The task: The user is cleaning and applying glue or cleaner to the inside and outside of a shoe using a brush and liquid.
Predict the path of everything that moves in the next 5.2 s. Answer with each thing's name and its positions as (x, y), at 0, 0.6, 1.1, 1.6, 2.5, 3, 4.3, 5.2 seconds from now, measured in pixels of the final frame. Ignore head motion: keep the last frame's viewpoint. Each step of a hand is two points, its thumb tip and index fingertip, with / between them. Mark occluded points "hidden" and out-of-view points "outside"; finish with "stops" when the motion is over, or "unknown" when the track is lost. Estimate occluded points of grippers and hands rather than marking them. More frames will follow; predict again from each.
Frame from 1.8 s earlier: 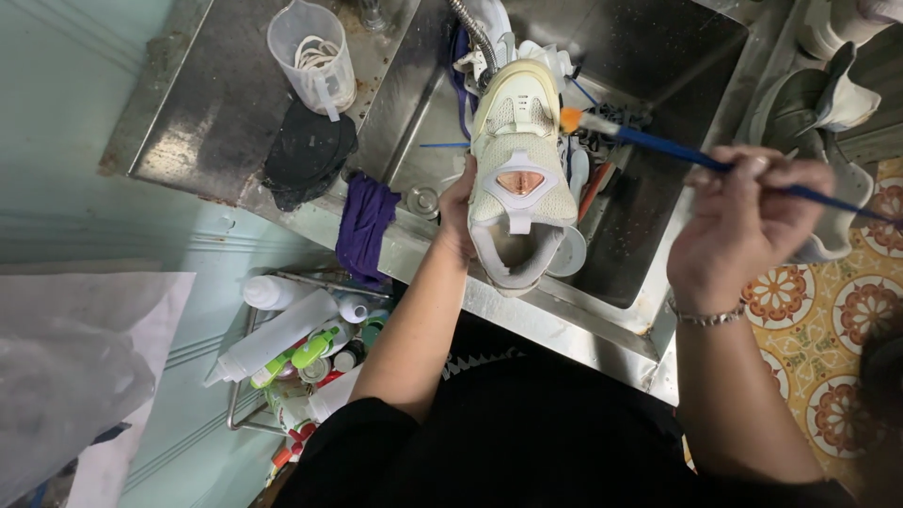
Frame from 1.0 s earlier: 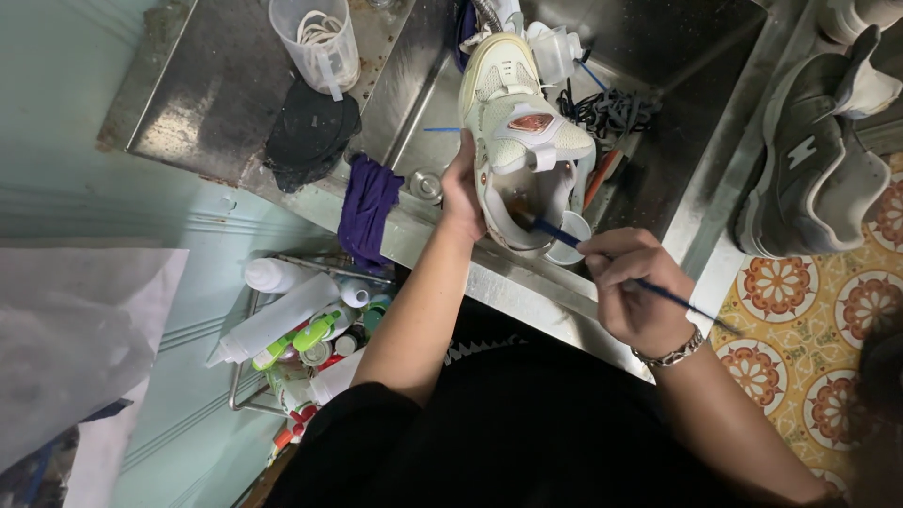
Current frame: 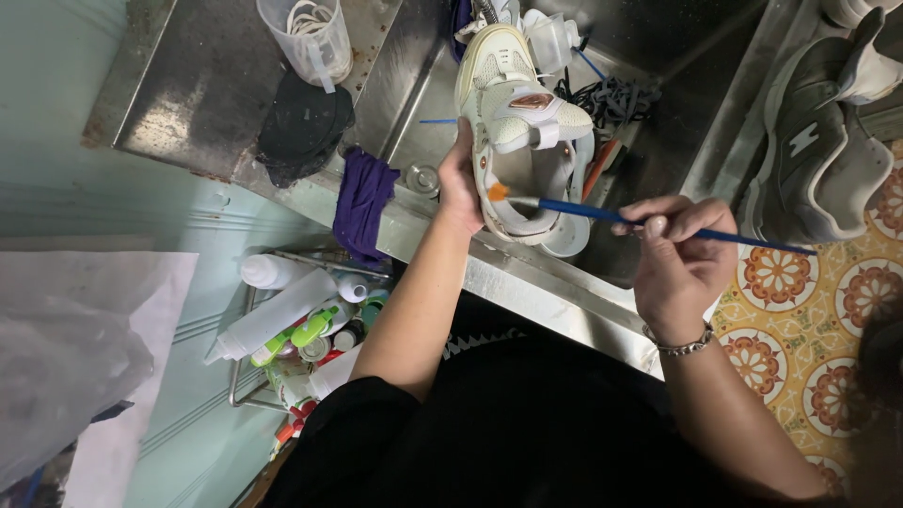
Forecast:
cream sneaker with copper tongue badge: (518, 134) (521, 135) (523, 139) (518, 140) (521, 148) (527, 151) (514, 135) (507, 131)
blue paintbrush with orange bristles: (646, 222) (659, 220) (697, 215) (755, 186) (714, 107) (723, 123) (604, 228) (732, 203)
right hand: (658, 219)/(678, 231) (657, 214)/(677, 226) (683, 202)/(714, 211) (798, 177)/(814, 195) (737, 91)/(763, 107) (730, 107)/(758, 126) (623, 238)/(650, 245) (748, 183)/(771, 204)

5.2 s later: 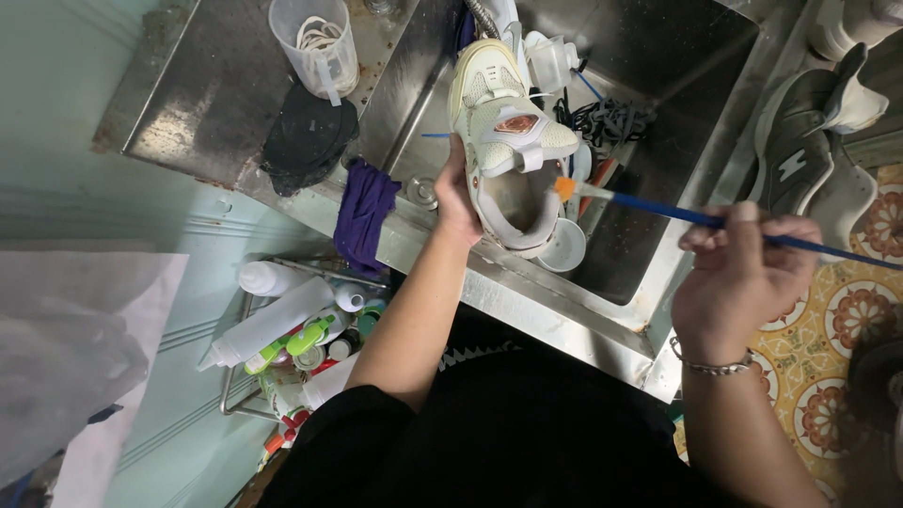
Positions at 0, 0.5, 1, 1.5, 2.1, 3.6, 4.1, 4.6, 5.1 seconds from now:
cream sneaker with copper tongue badge: (508, 147) (507, 149) (499, 144) (497, 146) (564, 169) (767, 9) (703, 4) stops
cream sneaker with copper tongue badge: (854, 25) (854, 25) (854, 25) (854, 25) (854, 25) (854, 25) outside (809, 28) (711, 65)
blue paintbrush with orange bristles: (727, 224) (736, 190) (760, 196) (614, 155) (495, 122) stops
left hand: (450, 135)/(501, 128) (452, 137)/(501, 126) (451, 133)/(500, 123) (464, 132)/(505, 123) (536, 131)/(565, 144) (544, 124)/(551, 127) (531, 135)/(541, 132) (532, 132)/(537, 133) (535, 134)/(558, 132)
right hand: (742, 205)/(764, 225) (764, 177)/(782, 199) (785, 184)/(795, 208) (585, 212)/(587, 186) (603, 203)/(598, 183) (783, 50)/(776, 77) (868, 44)/outside unknown

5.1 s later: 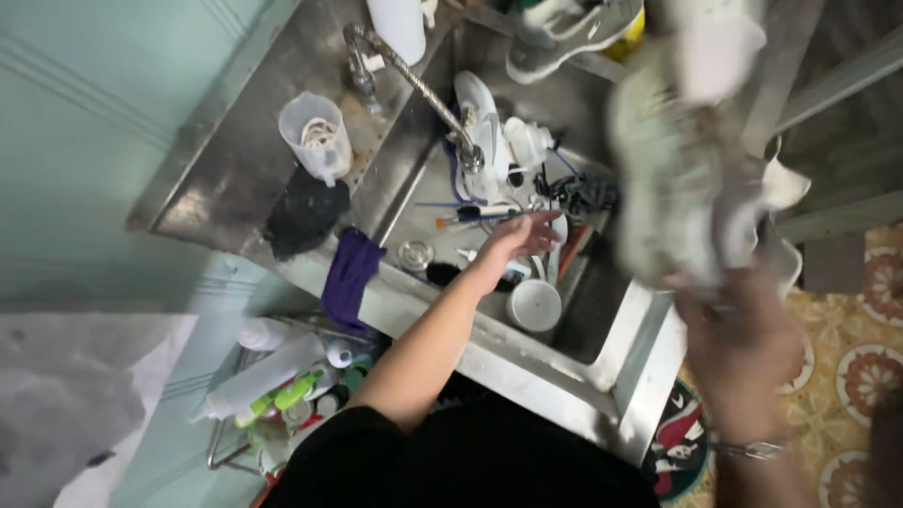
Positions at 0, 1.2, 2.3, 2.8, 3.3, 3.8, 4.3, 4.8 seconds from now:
cream sneaker with copper tongue badge: (689, 162) (439, 220) (444, 211) (445, 209) (439, 199) (452, 213) (436, 185) (436, 194)
left hand: (529, 218)/(552, 215) (398, 222)/(425, 204) (399, 207)/(438, 196) (403, 202)/(439, 190) (396, 197)/(434, 183) (427, 202)/(452, 193) (409, 214)/(446, 201) (408, 208)/(440, 193)
right hand: (686, 279)/(727, 257) (534, 255)/(538, 247) (551, 227)/(563, 237) (539, 240)/(546, 241) (545, 226)/(556, 226) (412, 132)/(438, 79) (441, 240)/(444, 212) (457, 233)/(450, 230)

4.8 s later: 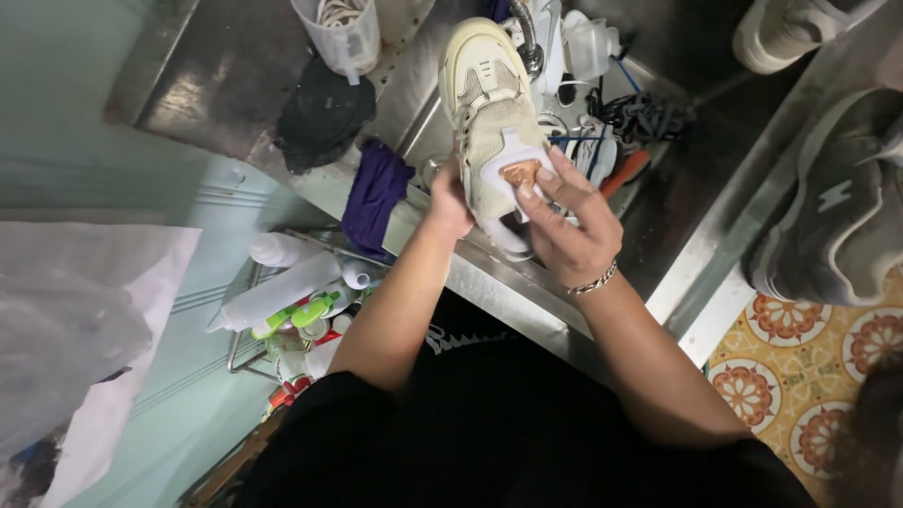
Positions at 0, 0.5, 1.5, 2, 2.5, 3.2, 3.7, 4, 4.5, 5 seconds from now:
cream sneaker with copper tongue badge: (497, 134) (485, 131) (507, 146) (509, 148) (503, 148) (486, 146) (488, 141) (506, 134) (500, 175) (458, 230)
blue paintbrush with orange bristles: (564, 138) (564, 138) (564, 138) (564, 138) (564, 138) (564, 138) (560, 149) (614, 143) (784, 173) outside
left hand: (454, 145)/(493, 129) (465, 159)/(489, 147) (471, 164)/(504, 166) (483, 167)/(507, 141) (469, 161)/(508, 152) (418, 135)/(518, 123) (426, 128)/(521, 108) (454, 138)/(496, 125) (496, 211)/(489, 161) (468, 274)/(409, 231)
right hand: (523, 191)/(520, 189) (581, 189)/(564, 171) (558, 187)/(556, 172) (560, 201)/(545, 179) (551, 197)/(513, 164) (576, 193)/(582, 185) (562, 177)/(556, 156) (629, 169)/(599, 171) (773, 131)/(761, 115) outside

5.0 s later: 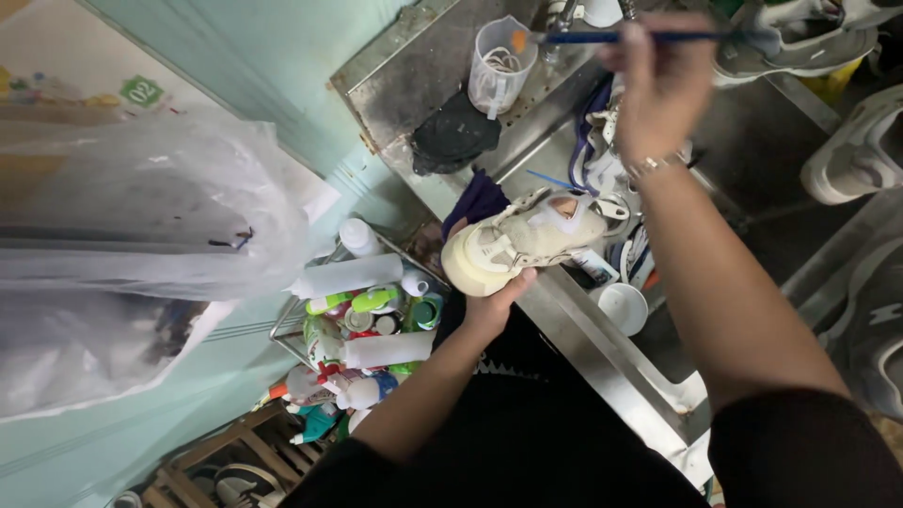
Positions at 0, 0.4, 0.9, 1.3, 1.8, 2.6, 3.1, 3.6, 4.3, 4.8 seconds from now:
cream sneaker with copper tongue badge: (533, 237) (520, 262) (520, 254) (558, 266) (562, 268) (565, 267) (566, 265) (561, 261) (569, 258) (554, 274)
blue paintbrush with orange bristles: (642, 37) (540, 38) (610, 172) (662, 273) (644, 307) (645, 312) (649, 309) (659, 317) (653, 165) (504, 33)
left hand: (531, 276)/(490, 227) (506, 321)/(455, 260) (510, 317)/(462, 267) (535, 321)/(499, 272) (538, 328)/(507, 278) (539, 327)/(508, 275) (539, 326)/(506, 276) (537, 319)/(499, 268) (549, 314)/(512, 263) (544, 326)/(509, 270)
right hand: (632, 32)/(645, 30) (544, 33)/(549, 29) (680, 84)/(684, 94) (731, 284)/(722, 289) (689, 333)/(693, 337) (677, 345)/(690, 349) (681, 342)/(692, 349) (693, 344)/(698, 352) (719, 183)/(726, 188) (523, 28)/(522, 23)

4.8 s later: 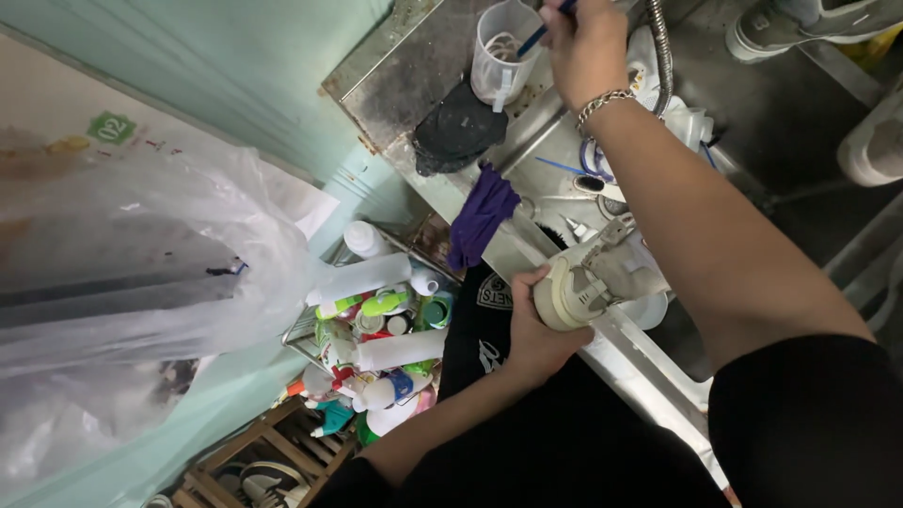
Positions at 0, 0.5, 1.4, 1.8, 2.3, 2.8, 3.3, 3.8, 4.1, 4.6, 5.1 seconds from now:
cream sneaker with copper tongue badge: (600, 275) (612, 265) (660, 254) (673, 252) (660, 250) (640, 242) (604, 217) (582, 238) (592, 232) (597, 226) (600, 233)
blue paintbrush with orange bristles: (547, 25) (630, 138) (795, 364) (801, 378) (803, 371) (799, 358) (809, 212) (566, 20) (659, 19) (769, 254) (771, 330)
left hand: (592, 331)/(549, 273) (599, 320)/(556, 267) (629, 330)/(583, 270) (637, 327)/(589, 264) (631, 319)/(579, 261) (617, 311)/(564, 264) (591, 287)/(540, 247) (592, 288)/(540, 252) (588, 290)/(537, 252) (591, 291)/(544, 254) (589, 292)/(545, 255)
right hand: (553, 11)/(552, 5) (852, 124)/(870, 129) (855, 375)/(855, 380) (880, 397)/(877, 397) (860, 381)/(882, 394) (860, 377)/(882, 387) (863, 228)/(880, 238) (543, 37)/(549, 32) (664, 4)/(674, 5) (806, 253)/(808, 259) (776, 323)/(794, 331)

